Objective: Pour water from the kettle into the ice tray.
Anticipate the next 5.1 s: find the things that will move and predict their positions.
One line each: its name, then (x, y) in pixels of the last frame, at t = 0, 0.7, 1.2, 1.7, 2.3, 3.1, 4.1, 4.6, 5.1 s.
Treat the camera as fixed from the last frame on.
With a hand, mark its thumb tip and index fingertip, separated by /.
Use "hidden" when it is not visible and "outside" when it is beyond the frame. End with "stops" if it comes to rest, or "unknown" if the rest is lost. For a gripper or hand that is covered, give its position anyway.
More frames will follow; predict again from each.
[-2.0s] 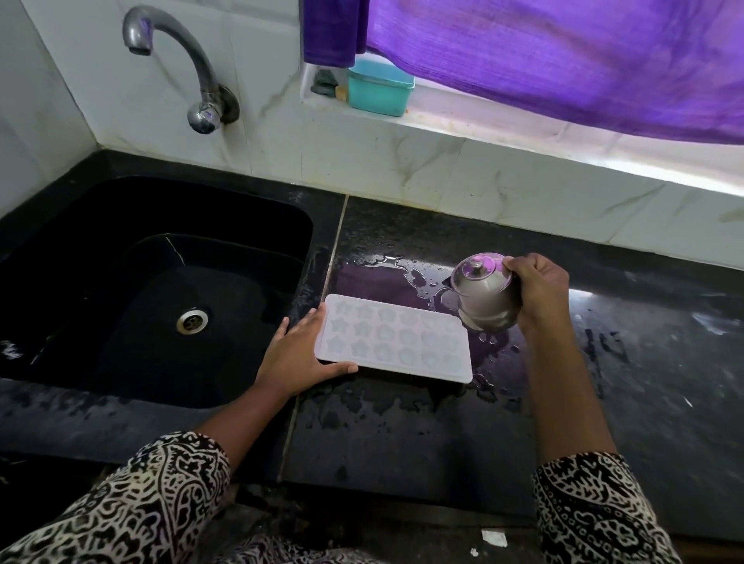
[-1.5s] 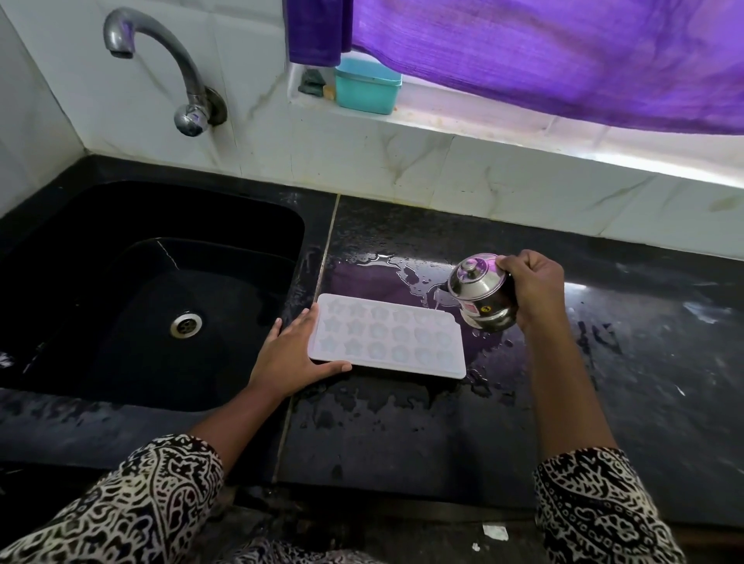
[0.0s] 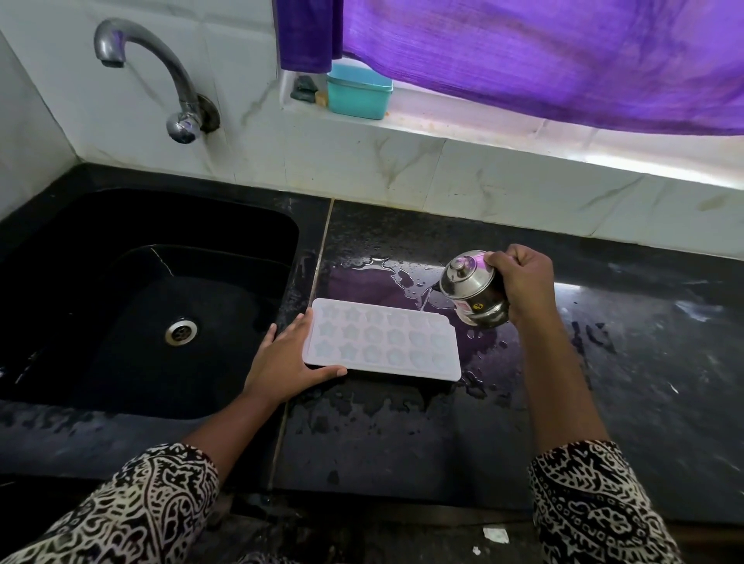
small steel kettle with lid: (475, 290) (474, 289) (474, 290) (479, 287) (496, 300) stops
right hand: (490, 255)/(503, 266) (487, 254)/(501, 266) (490, 255)/(501, 267) (497, 254)/(509, 265) (515, 269)/(529, 281) (515, 266)/(527, 279) (512, 260)/(524, 273) stops

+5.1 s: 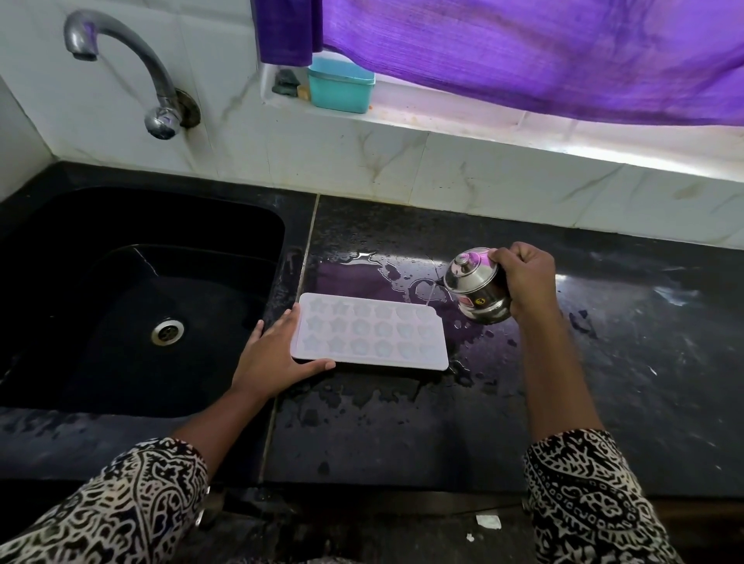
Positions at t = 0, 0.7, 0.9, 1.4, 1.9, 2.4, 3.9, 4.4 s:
small steel kettle with lid: (479, 285) (480, 291) (478, 288) (453, 265) (390, 278) (361, 291) (355, 288) (353, 286)
right hand: (492, 252)/(505, 262) (493, 258)/(504, 269) (494, 257)/(506, 267) (476, 234)/(484, 241) (405, 244)/(415, 255) (371, 256)/(383, 267) (364, 255)/(375, 267) (363, 251)/(374, 263)

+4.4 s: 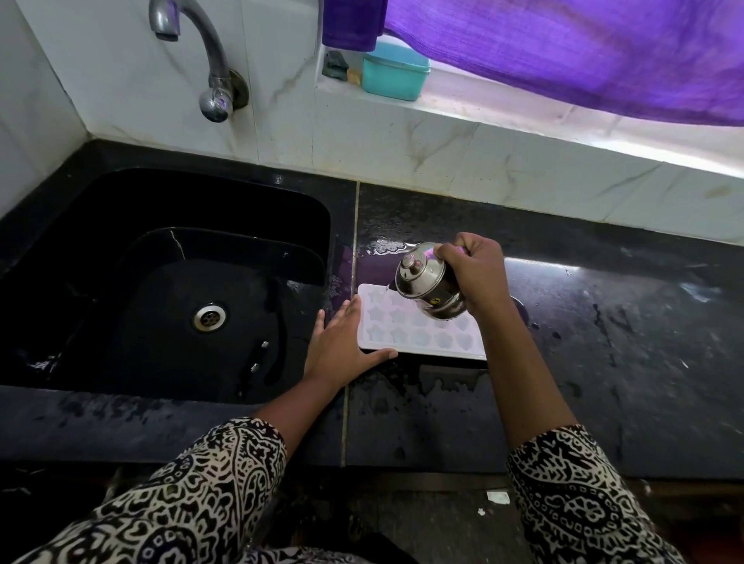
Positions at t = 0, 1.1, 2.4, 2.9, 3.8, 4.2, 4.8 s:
small steel kettle with lid: (431, 281) (435, 282) (459, 287) (458, 284) (459, 280) (460, 280) (466, 279)
right hand: (440, 247)/(456, 260) (448, 247)/(464, 260) (470, 254)/(490, 266) (468, 252)/(488, 264) (470, 245)/(486, 260) (471, 245)/(487, 260) (482, 247)/(498, 261)

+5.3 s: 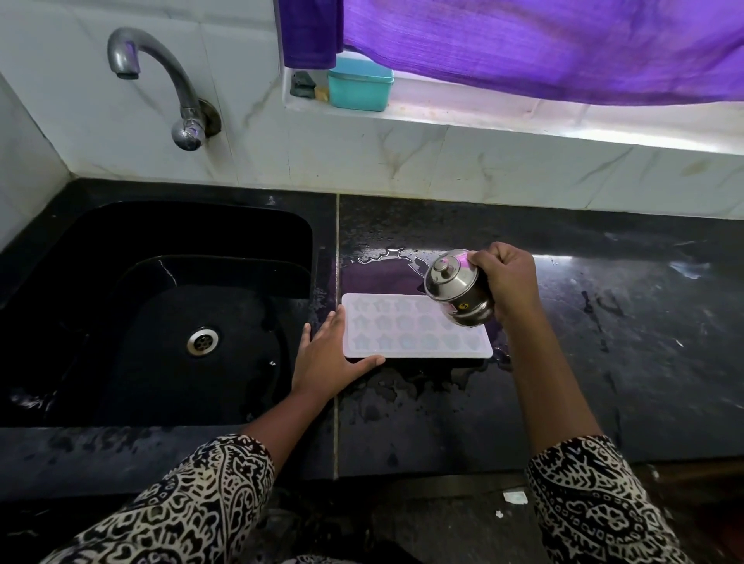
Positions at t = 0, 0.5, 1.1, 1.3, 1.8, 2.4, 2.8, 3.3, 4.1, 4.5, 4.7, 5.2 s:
small steel kettle with lid: (459, 287) (464, 284) (463, 280) (463, 280) (465, 278) (464, 278) (469, 280) (469, 278) (488, 286) (493, 283) stops
right hand: (470, 255)/(481, 265) (471, 251)/(490, 264) (470, 246)/(490, 261) (471, 245)/(490, 259) (472, 241)/(491, 255) (469, 243)/(492, 258) (472, 245)/(490, 259) (474, 244)/(496, 255) (493, 254)/(514, 264) stops

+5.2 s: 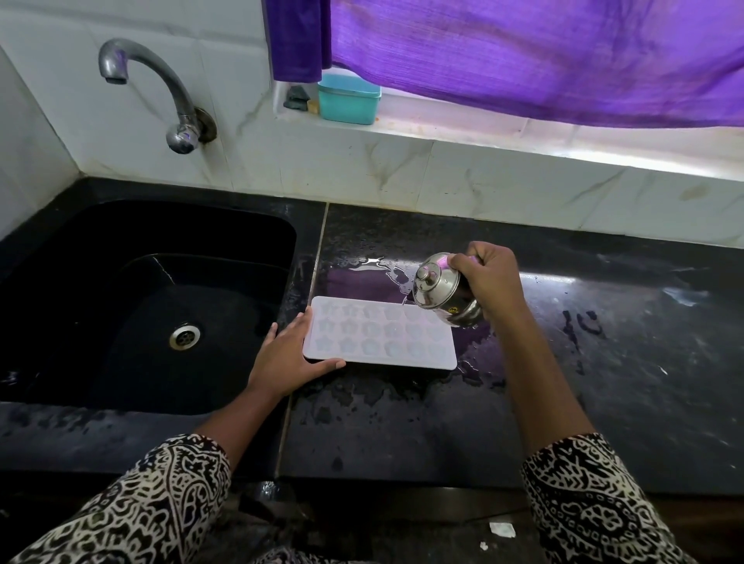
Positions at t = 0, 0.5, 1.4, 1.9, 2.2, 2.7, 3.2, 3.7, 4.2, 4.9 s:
small steel kettle with lid: (448, 288) (446, 292) (447, 286) (447, 288) (454, 290) (470, 298) (471, 295) stops
right hand: (451, 256)/(470, 268) (449, 257)/(459, 271) (452, 253)/(465, 265) (452, 254)/(468, 268) (467, 256)/(484, 267) (478, 266)/(500, 279) (477, 262)/(498, 276) (477, 261)/(498, 274) (479, 257)/(493, 270) (480, 257)/(500, 271)

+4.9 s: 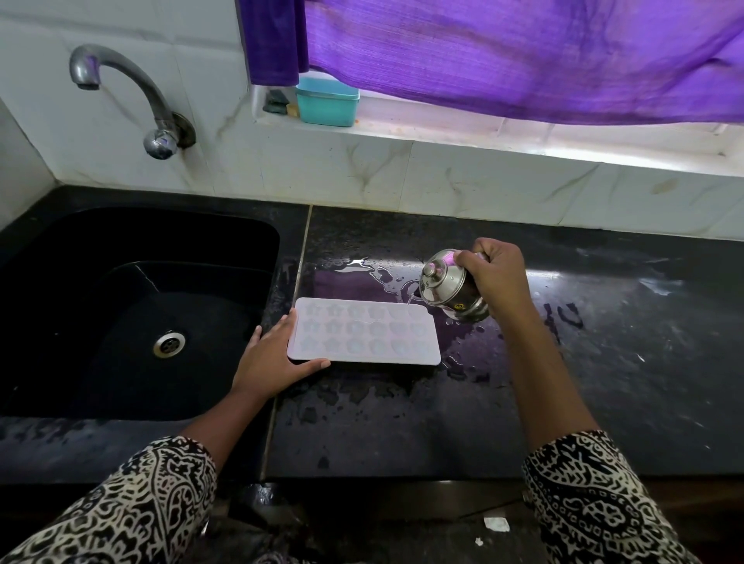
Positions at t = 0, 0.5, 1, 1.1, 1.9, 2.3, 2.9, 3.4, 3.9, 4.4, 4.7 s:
small steel kettle with lid: (455, 286) (457, 286) (456, 284) (455, 283) (475, 304) (475, 303) (473, 300) stops
right hand: (458, 253)/(477, 265) (462, 251)/(477, 264) (460, 249)/(476, 262) (460, 250)/(477, 261) (487, 273)/(499, 284) (480, 273)/(496, 284) (479, 268)/(496, 280) stops

